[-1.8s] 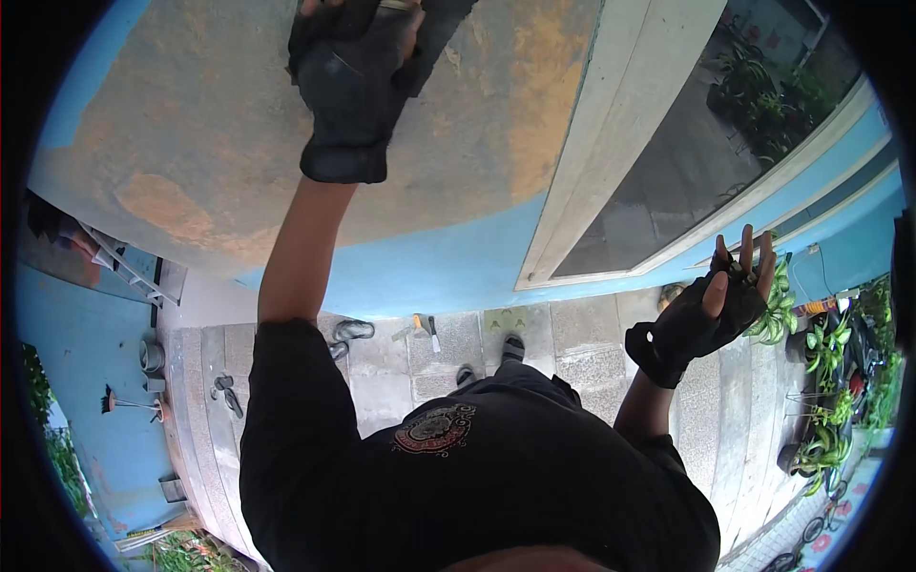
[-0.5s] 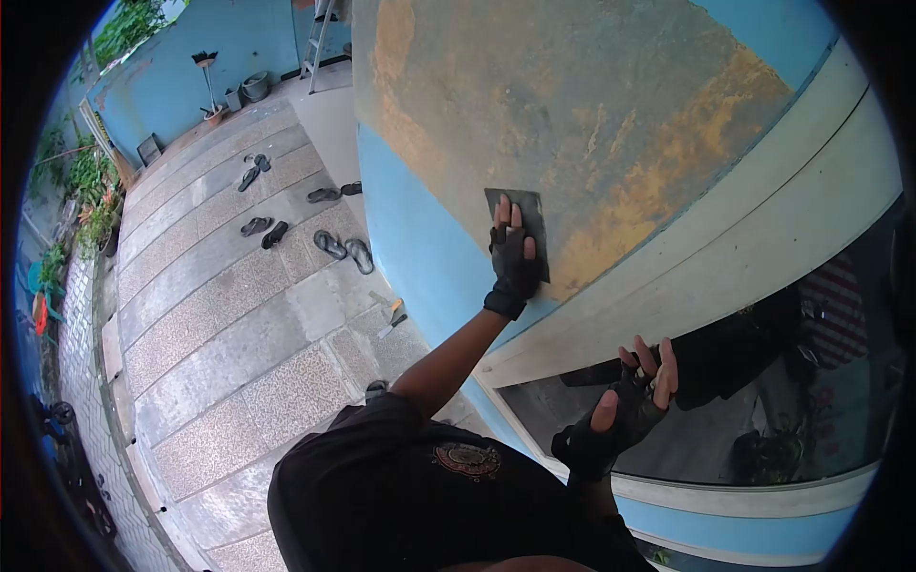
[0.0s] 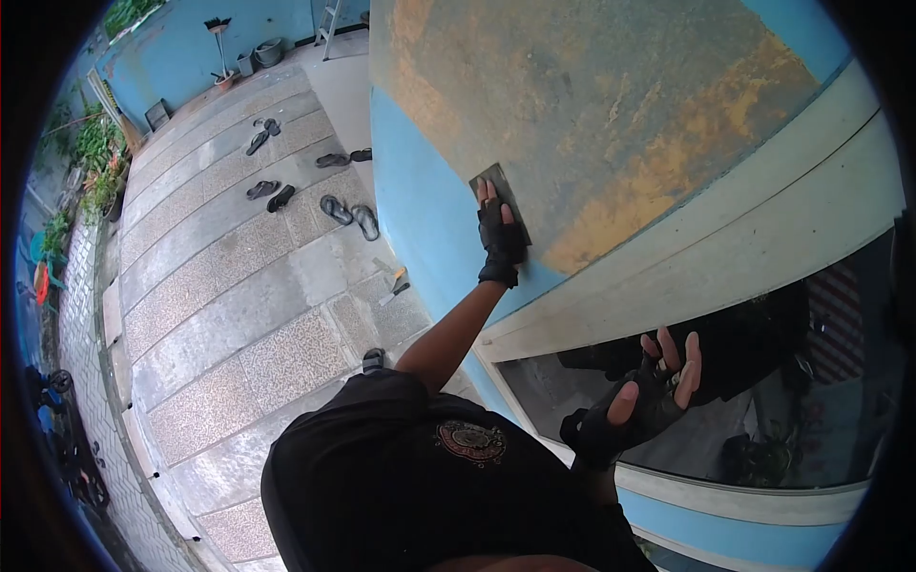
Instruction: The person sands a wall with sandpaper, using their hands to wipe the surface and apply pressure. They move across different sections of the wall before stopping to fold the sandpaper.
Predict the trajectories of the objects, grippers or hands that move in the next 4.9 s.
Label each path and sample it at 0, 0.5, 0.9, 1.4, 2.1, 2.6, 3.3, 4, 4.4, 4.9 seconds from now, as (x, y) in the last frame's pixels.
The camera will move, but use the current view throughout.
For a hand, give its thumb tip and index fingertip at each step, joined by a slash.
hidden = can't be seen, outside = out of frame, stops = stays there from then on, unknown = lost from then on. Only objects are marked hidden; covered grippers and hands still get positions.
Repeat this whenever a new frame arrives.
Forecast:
dark sandpaper sheet: (502, 200) (505, 194) (483, 134) (456, 121) (440, 93) (397, 79) (391, 70) (398, 73) (397, 79) (395, 82)
left hand: (517, 205)/(497, 178) (517, 199)/(497, 172) (494, 145)/(479, 122) (459, 125)/(452, 110) (441, 100)/(435, 85) (397, 78)/(393, 73) (386, 73)/(389, 67) stops
right hand: (628, 386)/(697, 351) (620, 373)/(686, 349) (568, 282)/(646, 259) (466, 172)/(550, 164) (468, 137)/(522, 101) (439, 94)/(487, 63) (375, 51)/(412, 27) (444, 96)/(475, 79) (517, 164)/(559, 195) (559, 234)/(596, 277)

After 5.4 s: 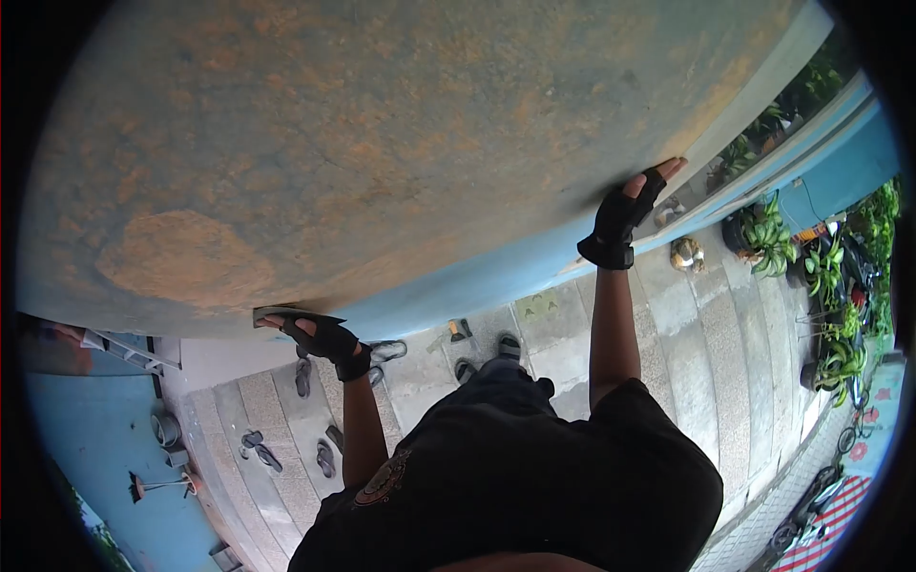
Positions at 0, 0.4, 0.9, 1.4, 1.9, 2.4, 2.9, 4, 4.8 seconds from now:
dark sandpaper sheet: (275, 317) (258, 319) stops
right hand: (629, 181)/(666, 160) (574, 209)/(615, 177) (518, 211)/(568, 194) (454, 242)/(510, 219) (408, 262)/(466, 236) (363, 290)/(416, 251) (319, 310)/(353, 268) (322, 306)/(354, 268) (372, 264)/(433, 228)

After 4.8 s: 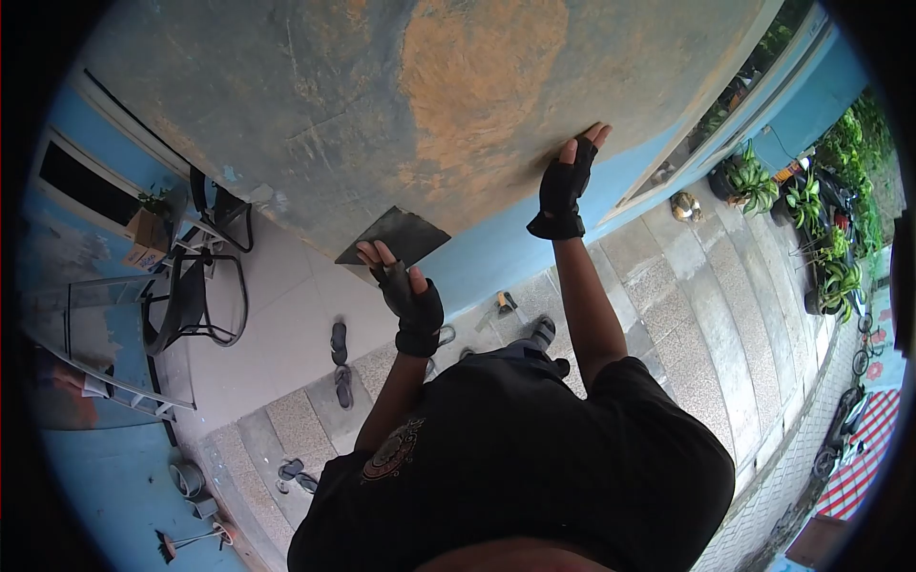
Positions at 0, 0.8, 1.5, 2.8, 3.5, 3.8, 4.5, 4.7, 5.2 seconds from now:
dark sandpaper sheet: (396, 239) (426, 222) (518, 186) (624, 128) (656, 101) (662, 93) (679, 166) (709, 213) (789, 268)
left hand: (412, 266)/(372, 240) (446, 243)/(400, 223) (536, 197)/(491, 181) (641, 143)/(605, 124) (672, 123)/(644, 96) (669, 124)/(643, 97) (687, 184)/(667, 150) (709, 222)/(697, 193) (768, 254)/(758, 231)
right hand: (559, 146)/(591, 125) (531, 191)/(556, 149) (621, 139)/(635, 113) (736, 2)/outside (700, 111)/(704, 69) (676, 126)/(684, 87) (687, 162)/(689, 152) (724, 211)/(726, 198) (798, 272)/(802, 263)

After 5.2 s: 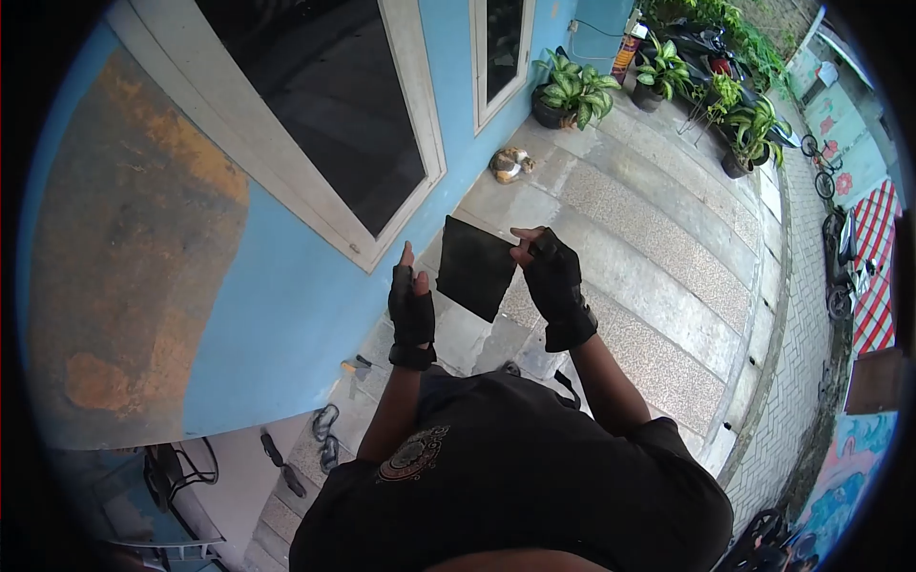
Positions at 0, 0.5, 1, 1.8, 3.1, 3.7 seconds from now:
dark sandpaper sheet: (475, 267) (590, 203) (670, 135) (693, 77) (640, 25) (619, 15)
left hand: (423, 272)/(403, 244) (564, 186)/(561, 182) (656, 120)/(651, 122) (695, 90)/(686, 69) (636, 25)/(631, 24) (619, 19)/(609, 14)
right hand: (512, 255)/(512, 234) (624, 198)/(628, 182) (692, 144)/(695, 140) (702, 87)/(699, 78) (642, 22)/(639, 19) (621, 13)/(619, 12)

